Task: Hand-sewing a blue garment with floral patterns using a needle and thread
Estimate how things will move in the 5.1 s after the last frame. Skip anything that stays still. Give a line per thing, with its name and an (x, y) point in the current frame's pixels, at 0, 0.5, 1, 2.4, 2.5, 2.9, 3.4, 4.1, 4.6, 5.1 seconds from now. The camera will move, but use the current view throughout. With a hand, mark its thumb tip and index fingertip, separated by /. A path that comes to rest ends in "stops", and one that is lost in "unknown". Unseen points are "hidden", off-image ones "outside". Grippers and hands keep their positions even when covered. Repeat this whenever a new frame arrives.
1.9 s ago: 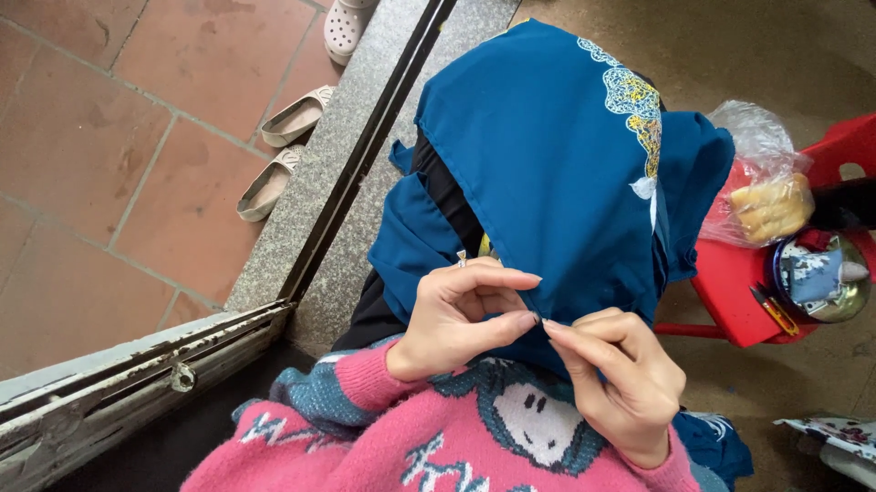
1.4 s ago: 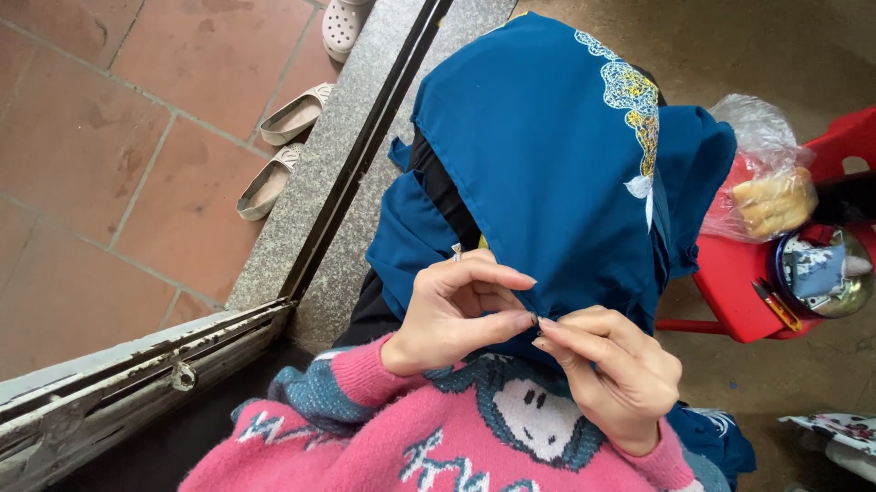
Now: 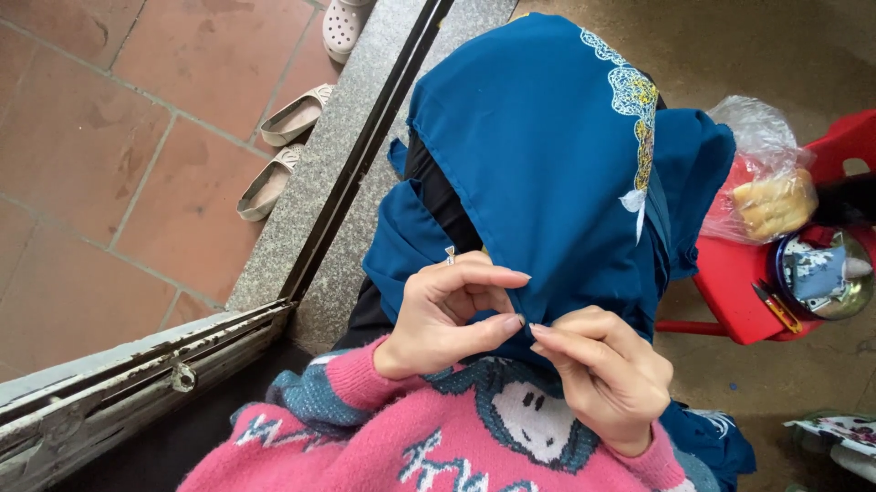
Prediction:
sewing needle with thread: (527, 325) (527, 329) (522, 309) (519, 317) (520, 317) (521, 325) (516, 302) (516, 314) (516, 316) (512, 294)
left hand: (514, 326)/(519, 281) (513, 331)/(520, 285) (508, 307)/(512, 276) (507, 322)/(510, 279) (507, 322)/(509, 283) (509, 329)/(519, 282) (503, 308)/(508, 276) (503, 316)/(507, 272) (501, 319)/(505, 280) (506, 309)/(505, 263)
right hand: (537, 339)/(538, 331) (534, 336)/(539, 333) (534, 329)/(531, 318) (528, 330)/(530, 323) (526, 331)/(530, 323) (530, 329)/(533, 329) (531, 317)/(525, 307) (526, 322)/(527, 317) (520, 324)/(528, 318) (520, 311)/(521, 298)

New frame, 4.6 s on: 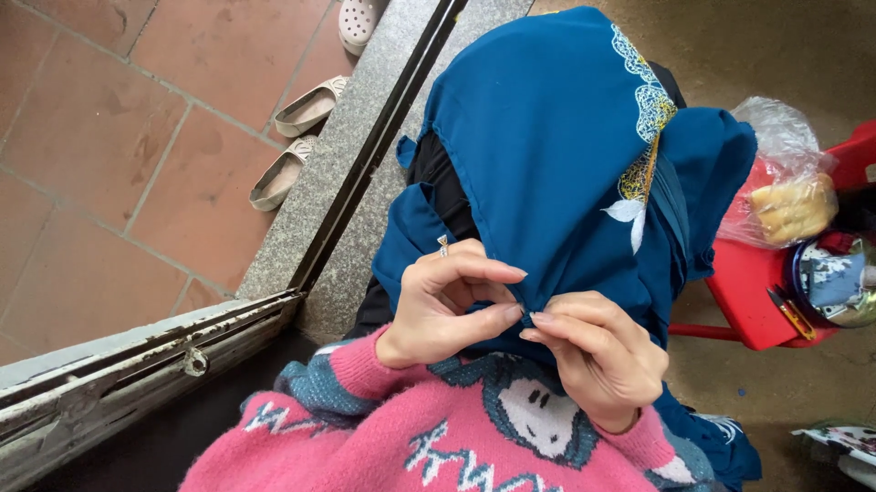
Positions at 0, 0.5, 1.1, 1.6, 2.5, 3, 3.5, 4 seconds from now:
sewing needle with thread: (527, 313) (523, 291) (521, 287) (523, 295) (520, 300) (523, 294) (536, 268) (548, 246)
left hand: (513, 316)/(517, 276) (517, 305)/(518, 260) (508, 291)/(511, 258) (508, 297)/(509, 258) (509, 303)/(512, 259) (509, 297)/(511, 258) (537, 286)/(535, 243) (539, 258)/(554, 227)
right hand: (531, 321)/(540, 315) (531, 309)/(533, 295) (531, 306)/(533, 293) (543, 308)/(535, 302) (530, 308)/(533, 304) (524, 301)/(537, 295) (548, 257)/(541, 261) (546, 242)/(558, 239)

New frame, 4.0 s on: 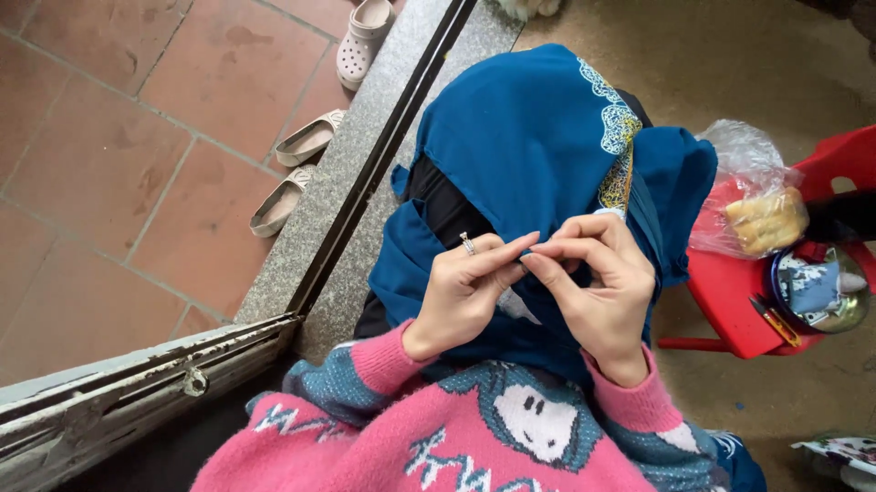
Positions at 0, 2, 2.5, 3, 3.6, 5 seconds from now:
blue garment with floral patterns: (543, 204) (541, 224) (539, 227) (525, 225) (565, 220) (565, 219)
sewing needle with thread: (528, 251) hidden hidden hidden hidden (589, 351)
left hand: (522, 264)/(534, 234) (467, 238)/(474, 287) (480, 257)/(462, 271) (475, 260)/(494, 246) (414, 69)/(438, 84) (524, 314)/(527, 274)

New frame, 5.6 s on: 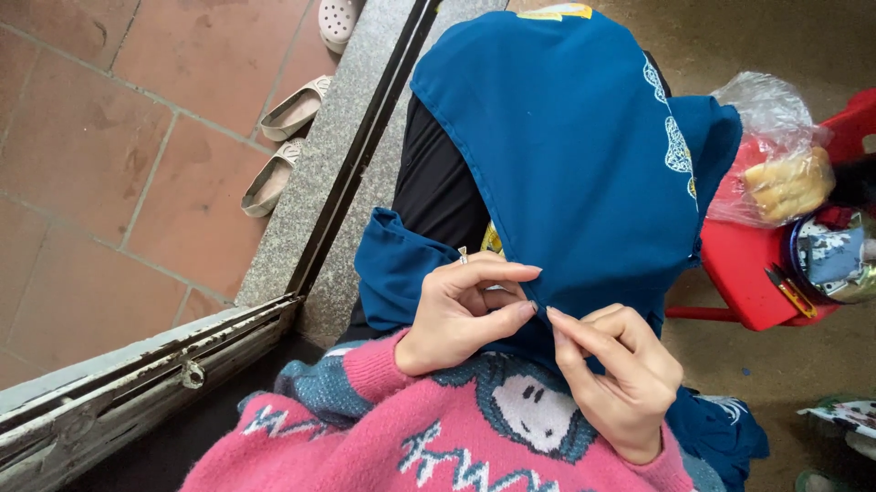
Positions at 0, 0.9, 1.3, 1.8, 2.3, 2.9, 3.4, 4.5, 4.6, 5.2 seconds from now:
sewing needle with thread: (543, 309) (535, 312) (533, 315) (531, 317) (528, 306) (521, 307) (521, 311) (517, 300) (517, 300) (515, 307)
left hand: (524, 312)/(533, 274) (521, 316)/(526, 279) (520, 320)/(526, 276) (519, 322)/(522, 281) (513, 307)/(515, 272) (510, 310)/(510, 271) (510, 315)/(511, 274) (506, 304)/(508, 267) (507, 304)/(509, 266) (505, 311)/(508, 269)
right hand: (556, 330)/(557, 311) (544, 328)/(547, 318) (545, 326)/(545, 318) (537, 327)/(543, 320) (534, 323)/(538, 311) (535, 318)/(535, 311) (530, 323)/(532, 315) (533, 321)/(528, 306) (532, 320)/(527, 307) (525, 321)/(529, 312)

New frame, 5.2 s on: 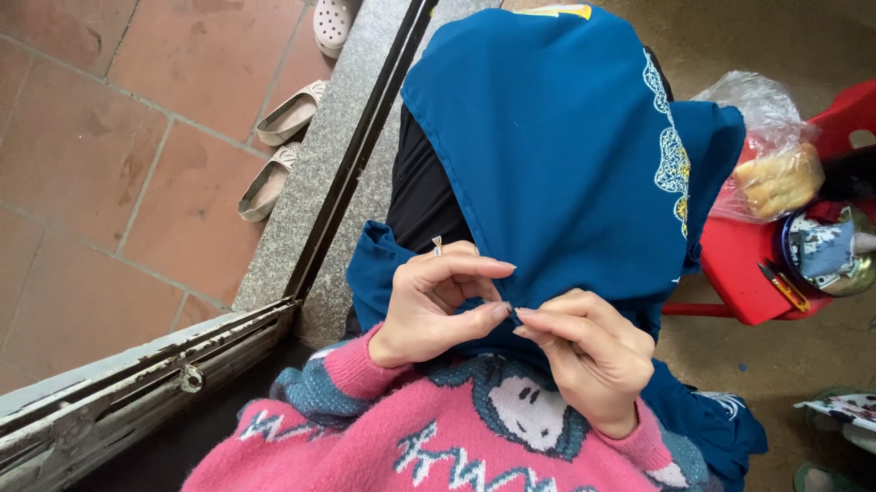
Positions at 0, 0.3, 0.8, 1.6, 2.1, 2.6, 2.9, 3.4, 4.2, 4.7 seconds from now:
sewing needle with thread: (512, 309) (509, 313) (509, 300) (503, 299) (504, 303) (504, 308) (505, 306) (502, 311) (501, 311) (515, 275)
left hand: (502, 313)/(505, 271) (500, 316)/(504, 277) (499, 309)/(495, 265) (491, 302)/(487, 270) (492, 306)/(487, 270) (491, 312)/(491, 269) (491, 309)/(485, 272) (490, 313)/(486, 271) (492, 312)/(485, 272) (511, 289)/(510, 243)
right hand: (522, 323)/(526, 314) (520, 322)/(522, 316) (520, 312)/(519, 300) (516, 317)/(514, 305) (516, 319)/(516, 307) (523, 317)/(516, 310) (517, 319)/(516, 311) (520, 316)/(515, 313) (499, 319)/(512, 315) (518, 279)/(512, 279)

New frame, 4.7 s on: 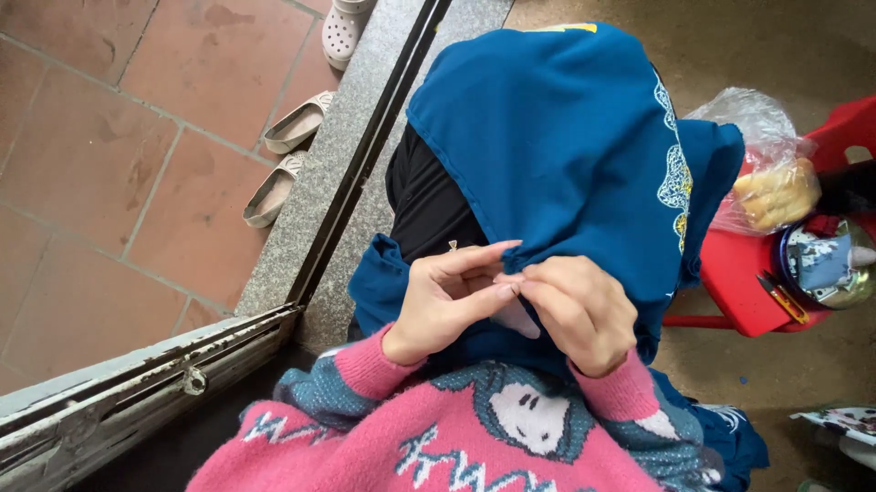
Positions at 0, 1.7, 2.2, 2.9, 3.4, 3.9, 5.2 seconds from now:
blue garment with floral patterns: (567, 204) (569, 220) (570, 223) (565, 214) (568, 221) stops
sewing needle with thread: (517, 276) hidden hidden hidden (573, 326) (523, 284) (515, 300)
left hand: (512, 291)/(512, 246) (499, 280)/(504, 281) (490, 269)/(496, 270) (547, 301)/(562, 281) (493, 250)/(478, 221) (504, 289)/(510, 257) (501, 306)/(504, 268)

